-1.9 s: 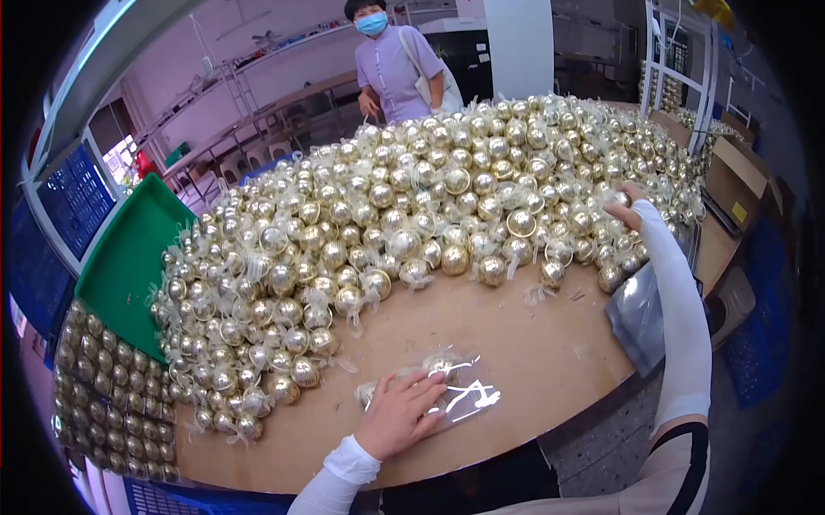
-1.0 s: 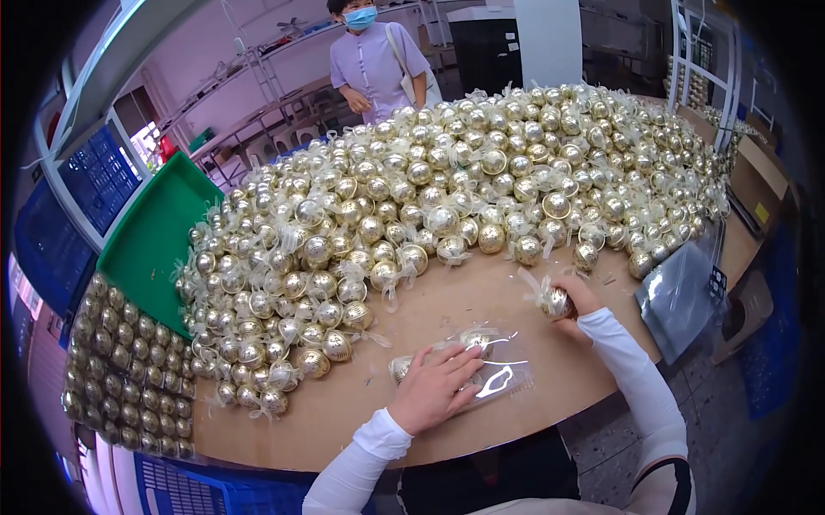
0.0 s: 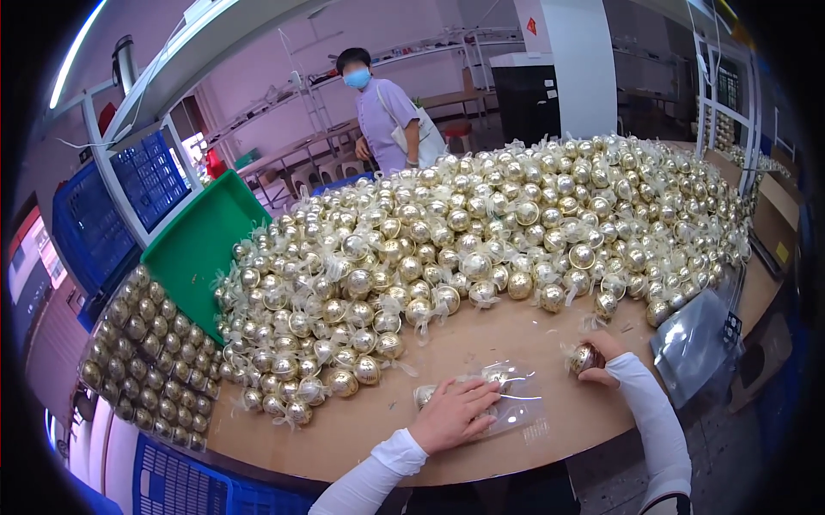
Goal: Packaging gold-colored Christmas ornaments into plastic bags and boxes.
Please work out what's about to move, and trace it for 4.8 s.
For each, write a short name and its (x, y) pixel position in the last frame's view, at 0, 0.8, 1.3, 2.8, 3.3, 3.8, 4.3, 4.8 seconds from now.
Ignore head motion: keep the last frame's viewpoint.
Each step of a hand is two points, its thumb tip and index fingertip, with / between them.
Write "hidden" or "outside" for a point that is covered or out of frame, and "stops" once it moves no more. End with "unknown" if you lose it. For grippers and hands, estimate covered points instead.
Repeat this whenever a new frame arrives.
gold bell ornament with ribbon: (584, 358) (587, 360) (450, 222) (531, 183) (552, 293) (532, 393) (516, 414) (516, 413)
left hand: (491, 420)/(495, 395) (492, 422)/(497, 397) (491, 421)/(497, 396) (482, 424)/(488, 397) (488, 427)/(493, 401) (483, 415)/(490, 391) (487, 422)/(494, 401) (497, 400)/(501, 386)
right hand: (582, 379)/(583, 343) (585, 383)/(585, 347) (450, 260)/(449, 194) (521, 221)/(527, 157) (553, 317)/(549, 275) (543, 412)/(525, 379) (531, 419)/(514, 402) (547, 430)/(540, 417)

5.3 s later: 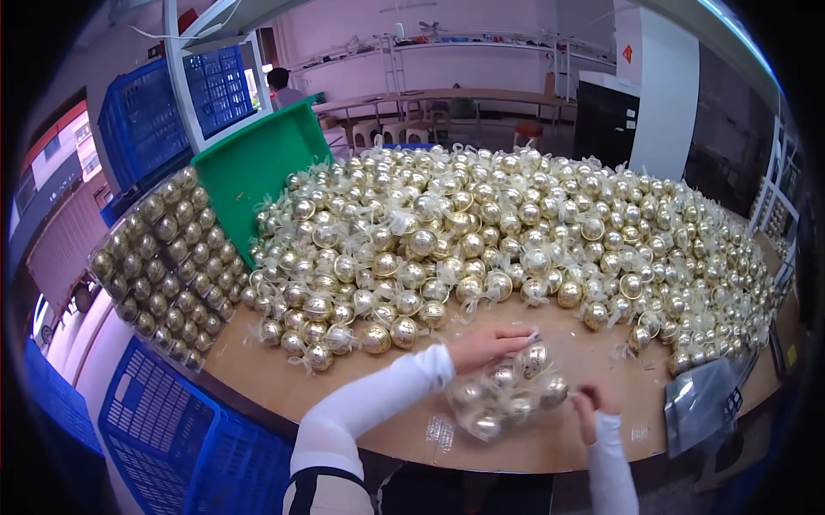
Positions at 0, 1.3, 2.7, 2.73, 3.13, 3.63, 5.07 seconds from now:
gold bell ornament with ribbon: (553, 390) (554, 420) hidden hidden hidden hidden hidden
clear plastic box of gold ornaments: (508, 390) (531, 423) (506, 414) (504, 414) (492, 410) (487, 417) (366, 392)
left hand: (527, 340)/(537, 335) (492, 447)/(498, 439) (497, 434)/(493, 414) (498, 433)/(493, 414) (489, 421)/(483, 407) (483, 423)/(482, 414) (385, 447)/(328, 402)
right hand: (571, 400)/(576, 390) (572, 449)/(575, 436) (529, 413)/(536, 399) (527, 417)/(535, 404) (514, 397)/(526, 399) (503, 395)/(517, 397) (414, 421)/(405, 374)

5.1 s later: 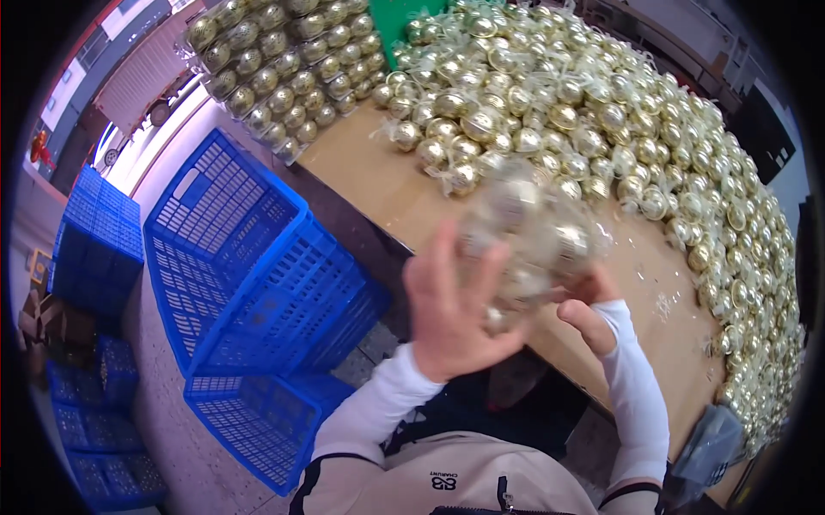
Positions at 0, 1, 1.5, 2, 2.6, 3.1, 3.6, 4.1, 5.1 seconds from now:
clear plastic box of gold ornaments: (526, 245) (344, 133) (340, 138) (340, 138) (340, 138) (366, 129) (382, 99) (384, 95) (376, 103)
left hand: (514, 317)/(500, 239) (344, 165)/(343, 128) (422, 113)/(390, 103) (453, 110)/(415, 112) (419, 138)/(384, 101) (376, 144)/(359, 120) (395, 114)/(379, 98) (393, 112)/(379, 98) (459, 132)/(417, 121)
right hand: (567, 302)/(571, 244) (380, 99)/(385, 95) (400, 111)/(399, 109) (418, 118)/(413, 112) (461, 120)/(457, 114) (383, 106)/(379, 102) (418, 87)/(411, 83) (415, 83)/(401, 73) (567, 360)/(604, 307)

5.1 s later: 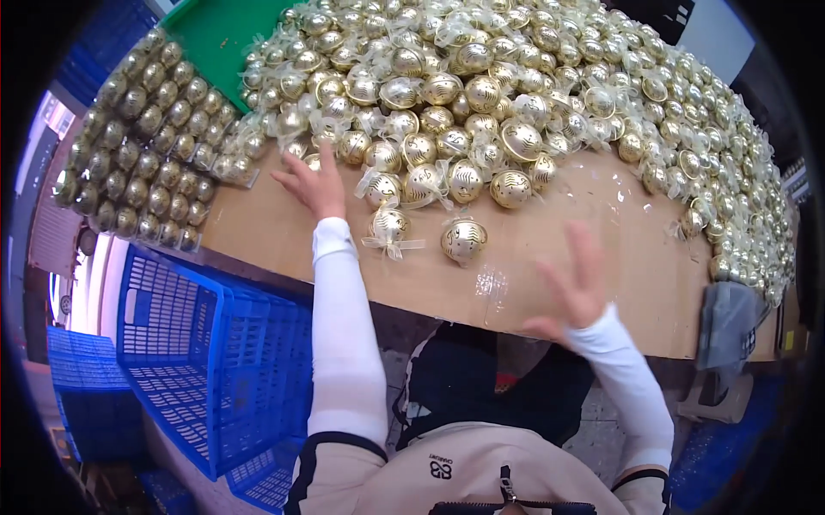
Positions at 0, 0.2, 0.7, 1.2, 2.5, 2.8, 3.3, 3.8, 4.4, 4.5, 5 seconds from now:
rectangular metal tray: hidden hidden hidden hidden hidden (766, 313) (766, 313) (761, 307) (773, 285) (774, 281) (775, 239)
left hand: (324, 143)/(284, 151) (266, 149)/(260, 146) (335, 121)/(319, 118) (357, 127)/(343, 118) (335, 140)/(325, 124) (333, 124)/(339, 116) (442, 215)/(404, 197) (679, 352)/(685, 304) (721, 284)/(730, 248) (719, 287)/(730, 252) (739, 286)/(756, 254)
right hand: (527, 321)/(539, 254) (405, 302)/(390, 262) (454, 211)/(446, 195) (491, 201)/(473, 170) (553, 235)/(587, 185) (723, 363)/(753, 365) (757, 361)/(756, 362) (755, 321)/(754, 322) (769, 294)/(774, 287) (772, 286)/(777, 278) (781, 234)/(784, 231)

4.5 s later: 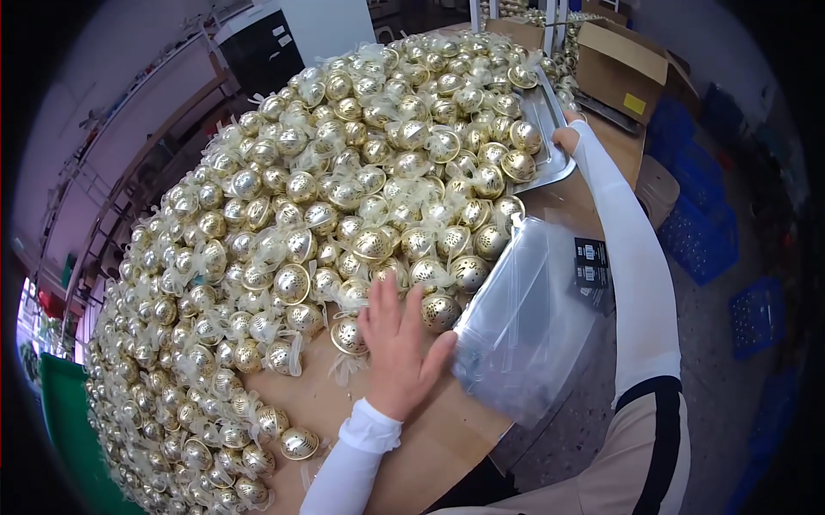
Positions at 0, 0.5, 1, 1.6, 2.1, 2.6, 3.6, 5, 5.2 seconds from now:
rectangular metal tray: (544, 135) (484, 116) (362, 75) (289, 47) (645, 217) (622, 189) (585, 133) (427, 112) (378, 109)
left hand: (451, 336)/(418, 287) (485, 277)/(455, 221) (425, 240)/(410, 197) (329, 264)/(287, 243) (314, 276)/(262, 256) (363, 315)/(307, 261) (494, 421)/(456, 359) (455, 297)/(414, 252) (384, 235)/(322, 183)
right hand: (551, 135)/(547, 117) (486, 98)/(487, 85) (368, 61)/(393, 82) (331, 72)/(358, 21) (664, 248)/(666, 234) (645, 224)/(651, 215) (606, 133)/(597, 119) (462, 93)/(450, 74) (382, 73)/(365, 52)

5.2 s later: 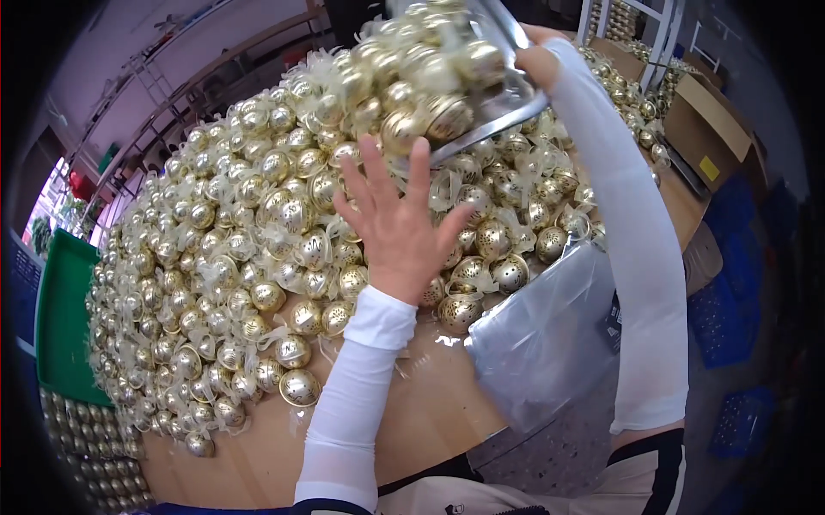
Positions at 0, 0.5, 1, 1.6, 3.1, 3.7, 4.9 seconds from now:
rectangular metal tray: (487, 88) (358, 18) (712, 243) (626, 173) (597, 93) (641, 222) (667, 252)
left hand: (464, 208)/(426, 140) (350, 164)/(325, 148) (327, 168)/(304, 153) (329, 170)/(303, 157) (361, 164)/(344, 139) (346, 163)/(328, 141) (376, 388)/(375, 357)
right hand: (504, 57)/(490, 31) outside (737, 270)/(737, 253) (635, 192)/(630, 174) (669, 68)/(652, 47) (672, 247)/(678, 235) (622, 313)/(636, 300)

